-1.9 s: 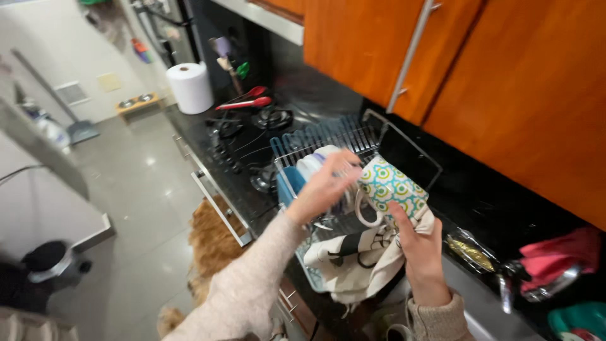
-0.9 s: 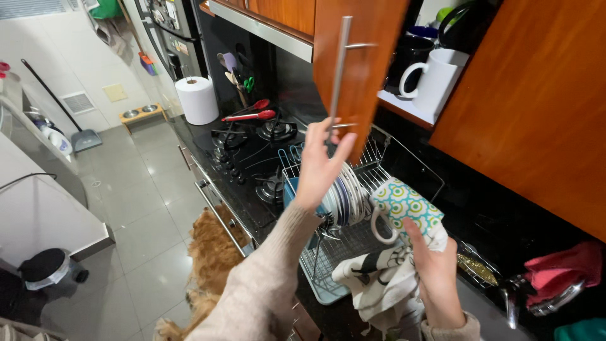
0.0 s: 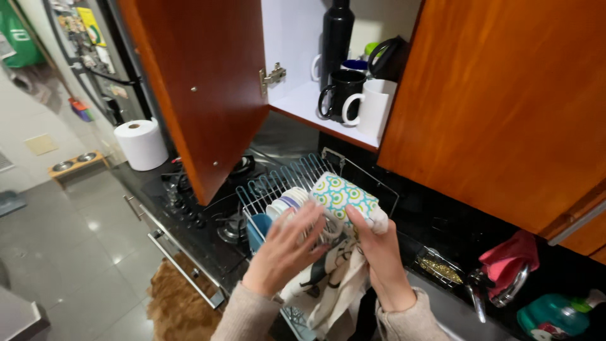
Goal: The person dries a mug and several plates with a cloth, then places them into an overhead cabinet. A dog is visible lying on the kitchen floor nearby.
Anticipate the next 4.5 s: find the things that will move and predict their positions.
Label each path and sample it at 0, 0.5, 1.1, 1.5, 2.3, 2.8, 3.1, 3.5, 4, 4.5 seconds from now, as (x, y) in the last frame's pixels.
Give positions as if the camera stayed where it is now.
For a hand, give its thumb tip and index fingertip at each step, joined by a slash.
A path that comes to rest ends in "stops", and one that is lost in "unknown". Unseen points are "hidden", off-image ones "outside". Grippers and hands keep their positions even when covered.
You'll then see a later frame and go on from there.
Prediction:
teal and yellow patterned mug: (344, 199) (333, 155) (345, 25) (361, 40) (364, 52) (360, 54) (360, 54) (360, 54) (360, 54) hidden
white cat-print dish cloth: (333, 279) (339, 235) (406, 188) (396, 183) (389, 180) (391, 179) (374, 184) (348, 292) (350, 305) (377, 304)
wooden cabinet door with steel handle on its right edge: (201, 85) (201, 85) (201, 85) (201, 85) (201, 85) (201, 85) (201, 85) (201, 85) (225, 110) (320, 98)
left hand: (329, 250)/(326, 217) (333, 175)/(317, 169) (351, 35)/(330, 37) (368, 45)/(338, 55) (369, 58)/(346, 57) (314, 81)/(311, 71) (277, 159)/(276, 144) (180, 198)/(193, 192) (194, 165)/(201, 158) (330, 152)/(328, 155)
right hand: (347, 208)/(343, 199) (352, 165)/(358, 177) (375, 159)/(373, 133) (373, 157)/(372, 133) (375, 159)/(370, 135) (376, 161)/(374, 134) (370, 169)/(371, 154) (354, 219)/(361, 212) (348, 237)/(359, 230) (372, 231)/(385, 209)

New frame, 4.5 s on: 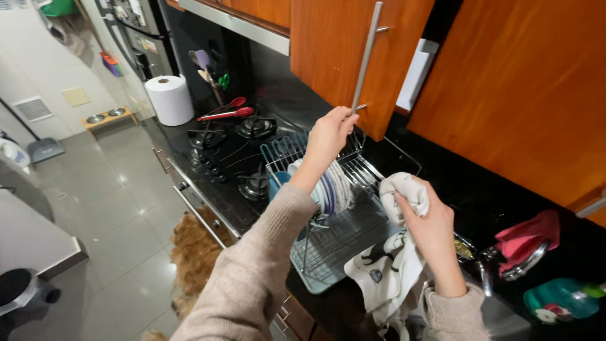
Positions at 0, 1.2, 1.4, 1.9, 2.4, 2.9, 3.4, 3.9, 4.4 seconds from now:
white cat-print dish cloth: (390, 260) (358, 237) (338, 254) (341, 258) (339, 256) (339, 251) (340, 253) (339, 254) (339, 258)
white plate with blue flowers: (336, 177) (336, 177) (336, 177) (336, 177) (337, 177) (337, 176) (339, 178) (345, 177) (353, 175)
wooden cabinet door with steel handle on its right edge: (355, 57) (368, 74) stops
left hand: (359, 115)/(355, 119) (354, 231)/(350, 209) (336, 242)/(327, 214) (338, 254)/(331, 225) stops
right hand: (393, 194)/(408, 174) (371, 192)/(366, 179) (360, 175)/(356, 166) (345, 178)/(344, 173) (341, 167)/(335, 165) (339, 170)/(339, 161) (345, 180)/(344, 164) (357, 175)/(356, 165) (365, 168)/(369, 159)

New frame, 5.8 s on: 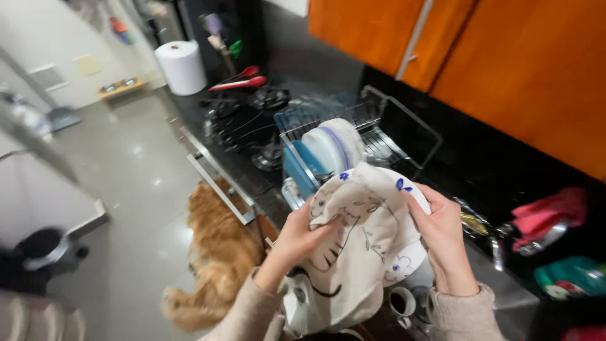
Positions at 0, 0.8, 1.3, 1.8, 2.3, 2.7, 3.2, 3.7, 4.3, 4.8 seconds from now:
white cat-print dish cloth: (355, 242) (259, 247) (228, 242) (218, 266) (209, 299) (198, 298) (220, 286) (192, 304) (231, 290) (213, 302)
white plate with blue flowers: (371, 223) (249, 219) (207, 243) (213, 251) (196, 283) (188, 286) (185, 284) (199, 280) (204, 285) (153, 262)
left hand: (345, 223)/(336, 203) (224, 242)/(232, 220) (169, 248)/(198, 246) (172, 254)/(205, 245) (151, 285)/(192, 262) (142, 291)/(195, 272) (140, 282)/(187, 259) (150, 280)/(190, 254) (156, 281)/(197, 268) (88, 272)/(148, 251)
right hand: (406, 195)/(404, 184) (274, 231)/(285, 189) (215, 255)/(214, 221) (230, 244)/(215, 219) (216, 269)/(219, 238) (209, 258)/(221, 229) (202, 260)/(216, 234) (179, 278)/(166, 253) (216, 266)/(218, 232) (212, 293)/(204, 278)

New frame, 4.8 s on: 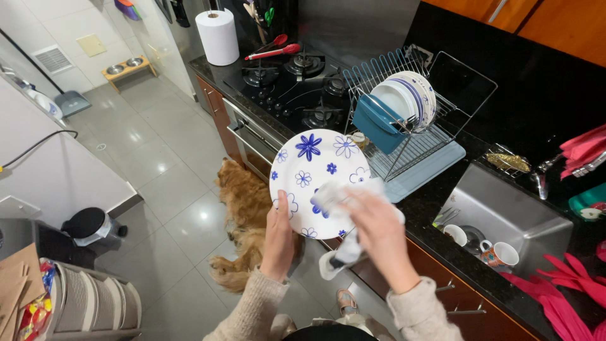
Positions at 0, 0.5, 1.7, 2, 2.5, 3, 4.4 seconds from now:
white cat-print dish cloth: (352, 223) (339, 243) (350, 242) (358, 232) (346, 234) (363, 245) (405, 254)
white plate with blue flowers: (320, 184) (321, 187) (312, 208) (329, 222) (319, 213) (303, 188) (368, 203)
left hand: (283, 189)/(303, 180) (284, 195)/(298, 188) (283, 201)/(297, 188) (299, 208)/(327, 212) (285, 194)/(314, 194) (269, 174)/(290, 173) (347, 185)/(362, 194)
right hand: (349, 216)/(340, 204) (340, 223)/(327, 212) (341, 246)/(344, 211) (322, 205)/(325, 190) (308, 218)/(303, 200) (350, 211)/(347, 191) (403, 205)/(403, 186)

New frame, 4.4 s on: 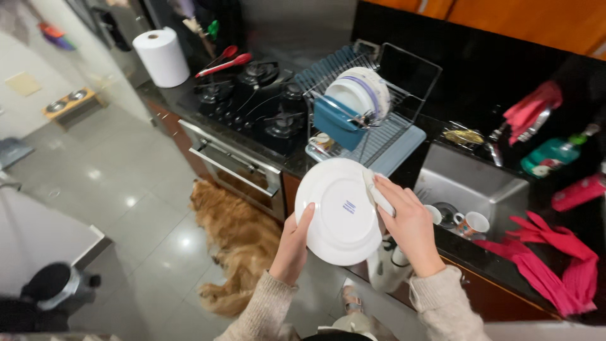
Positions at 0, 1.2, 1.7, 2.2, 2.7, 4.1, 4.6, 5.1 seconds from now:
white cat-print dish cloth: (386, 251) (605, 138) (589, 133) outside outside outside outside outside
white plate with blue flowers: (341, 211) (515, 117) (520, 106) (539, 109) (571, 116) outside outside outside
left hand: (317, 197)/(334, 202) (477, 120)/(480, 120) (484, 110)/(487, 108) (498, 110)/(506, 105) (524, 109)/(536, 106) outside outside outside
right hand: (376, 203)/(373, 184) outside outside outside outside outside outside outside

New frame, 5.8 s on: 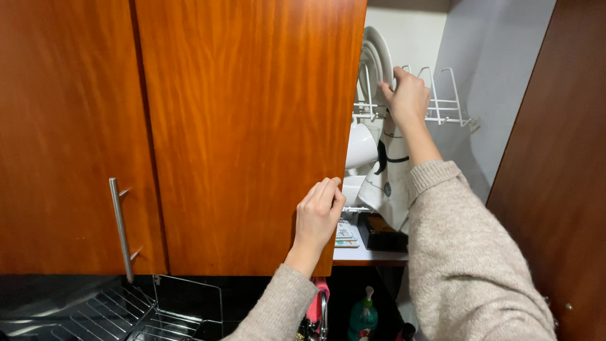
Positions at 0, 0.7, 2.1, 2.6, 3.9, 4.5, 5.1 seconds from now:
white cat-print dish cloth: (388, 175) (391, 266) outside outside outside outside outside
white plate with blue flowers: (376, 66) (363, 71) hidden hidden hidden hidden hidden
wooden cabinet door with steel handle on its left edge: (559, 180) (559, 180) (436, 238) (415, 217) (410, 209) (572, 261) (536, 288)
left hand: (335, 187)/(340, 182) (324, 212)/(333, 195) outside outside outside outside outside
right hand: (383, 85)/(393, 83) (406, 165)/(415, 143) (407, 316)/(417, 300) (359, 266)/(370, 251) (371, 281)/(379, 267) outside outside

